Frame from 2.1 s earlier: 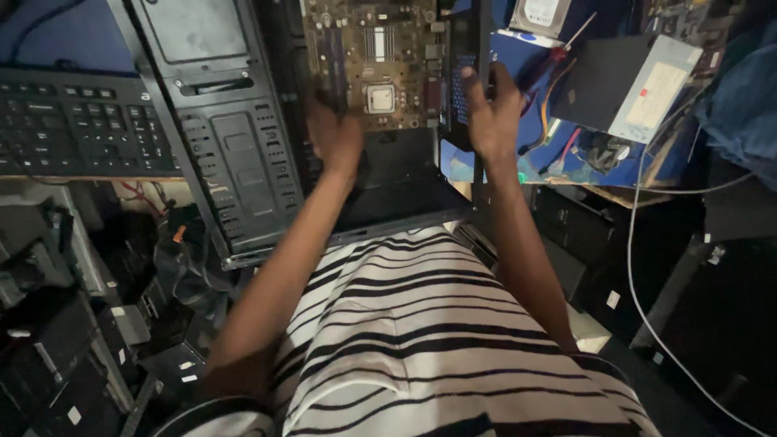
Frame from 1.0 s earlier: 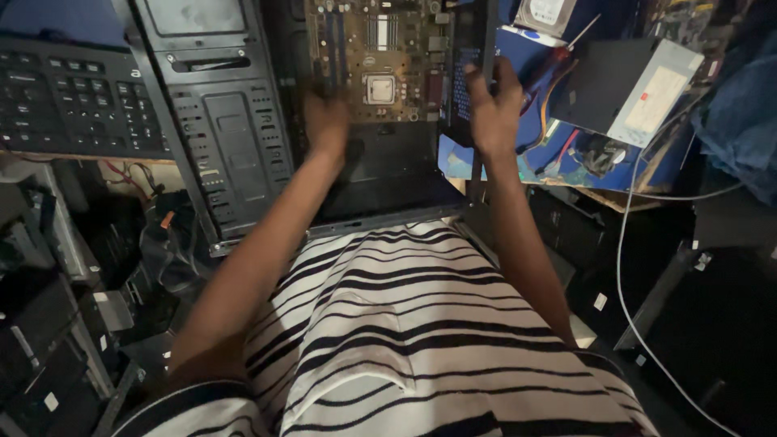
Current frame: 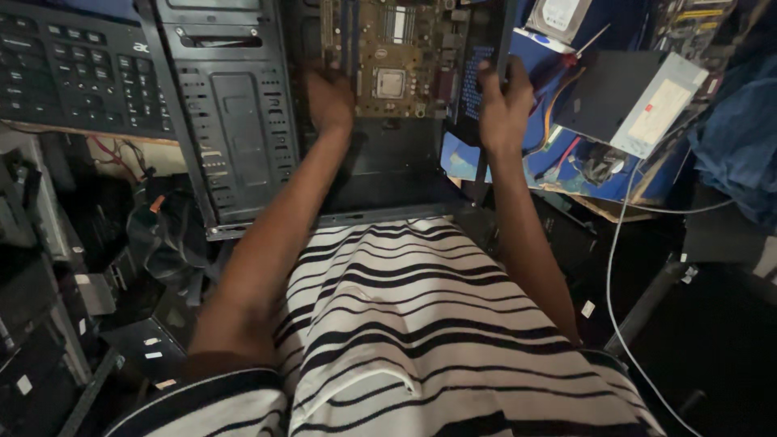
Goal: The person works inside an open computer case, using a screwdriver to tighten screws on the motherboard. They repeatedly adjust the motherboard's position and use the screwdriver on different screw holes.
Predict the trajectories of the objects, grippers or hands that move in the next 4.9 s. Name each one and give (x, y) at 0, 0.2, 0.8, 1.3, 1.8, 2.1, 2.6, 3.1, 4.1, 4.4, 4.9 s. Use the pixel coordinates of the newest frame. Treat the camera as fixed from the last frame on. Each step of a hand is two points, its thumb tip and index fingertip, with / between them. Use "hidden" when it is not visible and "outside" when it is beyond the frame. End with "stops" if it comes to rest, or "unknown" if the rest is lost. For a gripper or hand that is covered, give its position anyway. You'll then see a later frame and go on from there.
left hand: (335, 67)/(324, 64) (334, 67)/(324, 64) (336, 66)/(329, 66) (340, 75)/(329, 69) (340, 72)/(330, 70) (343, 78)/(331, 66) (351, 93)/(324, 60) (333, 92)/(322, 71) (332, 82)/(326, 69) (330, 81)/(326, 67) (373, 46)/(362, 13)
right hand: (486, 65)/(486, 72) (484, 64)/(490, 67) (485, 60)/(491, 60) (487, 59)/(491, 61) (486, 58)/(490, 59) (488, 58)/(490, 65) (489, 57)/(491, 58) stops

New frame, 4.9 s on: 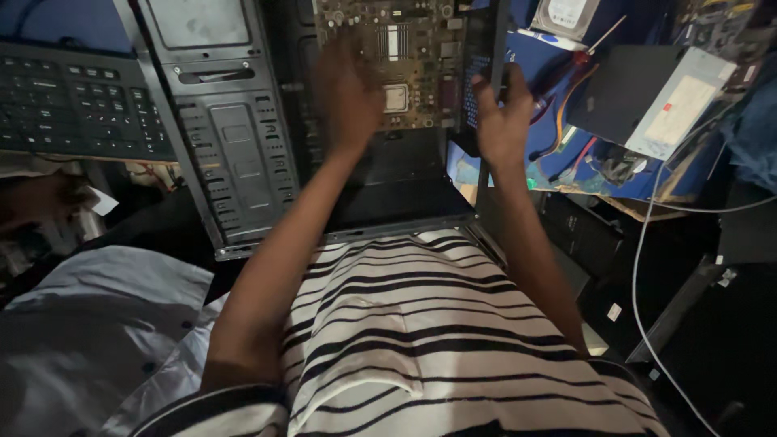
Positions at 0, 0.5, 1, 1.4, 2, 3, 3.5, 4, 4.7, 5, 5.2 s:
brown motherboard: (387, 51) (400, 49) (391, 52) (383, 54) (379, 54) (384, 42) (376, 24) (373, 23) (363, 26) (365, 33) (357, 18)
left hand: (369, 70)/(355, 40) (403, 60)/(408, 24) (403, 59)/(406, 32) (394, 63)/(392, 53) (398, 58)/(394, 30) (396, 41)/(392, 9) (395, 42)/(392, 0) (402, 43)/outside outside outside outside
right hand: (479, 78)/(486, 75) (488, 79)/(493, 81) (483, 82)/(487, 82) (474, 83)/(481, 85) (473, 85)/(479, 86) (475, 74)/(483, 67) (470, 53)/(479, 52) (470, 52)/(477, 52) (463, 50)/(469, 47) (465, 62)/(470, 52) (462, 59)/(469, 45)

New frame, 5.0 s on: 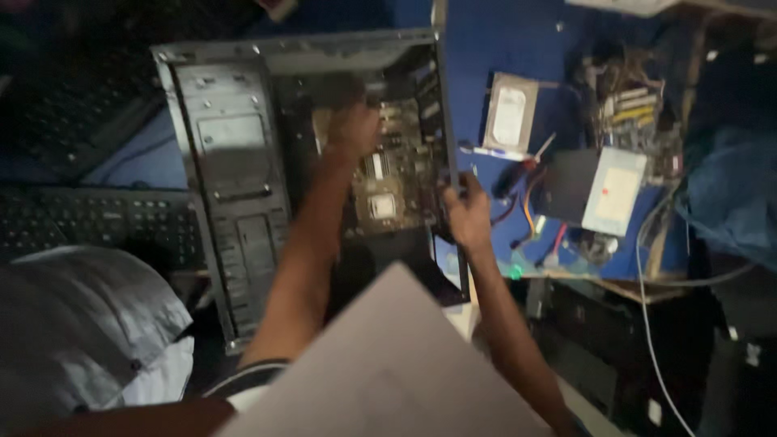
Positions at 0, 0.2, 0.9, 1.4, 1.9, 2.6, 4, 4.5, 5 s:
left hand: (372, 115)/(366, 107) (363, 121)/(363, 97) (372, 112)/(368, 103) (377, 114)/(370, 94) (382, 123)/(374, 95) (384, 126)/(376, 96) (385, 127)/(377, 92) (387, 127)/(379, 90) (379, 126)/(375, 86)

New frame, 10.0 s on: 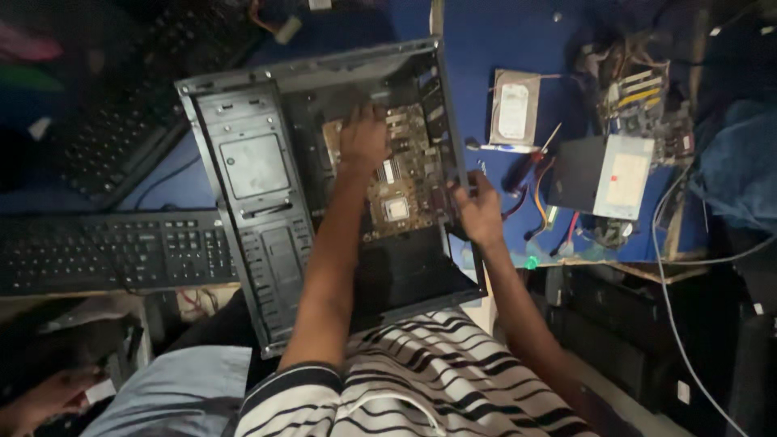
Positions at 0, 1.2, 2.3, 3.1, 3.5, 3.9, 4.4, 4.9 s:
red and blue handled screwdriver: (537, 157) (537, 157) (538, 155) (569, 105) (444, 123) (435, 135) stops
right hand: (455, 184)/(459, 179) (451, 181)/(458, 179) (514, 179)/(528, 185) (570, 156)/(564, 155) (478, 130)/(484, 107) (460, 156)/(431, 128) (455, 164)/(433, 132) (464, 165)/(436, 136)

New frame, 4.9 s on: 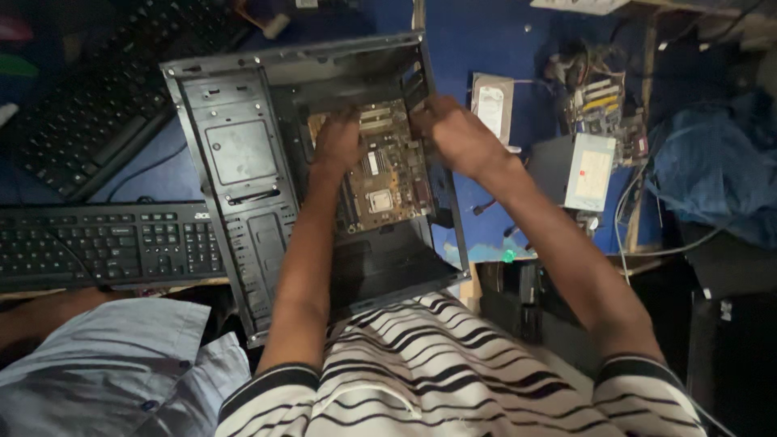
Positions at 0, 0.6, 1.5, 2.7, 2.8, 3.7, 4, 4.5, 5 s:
left hand: (359, 142)/(356, 107) (361, 143)/(357, 109) (359, 142)/(356, 108) (360, 142)/(357, 109) (360, 143)/(357, 109) (417, 131)/(419, 126) (415, 128)/(416, 125) (418, 130)/(417, 125) (417, 131)/(423, 125)
right hand: (444, 150)/(417, 121) (438, 149)/(418, 122) (443, 147)/(417, 123) (435, 143)/(416, 122) (422, 138)/(423, 120) (422, 131)/(426, 103) stops

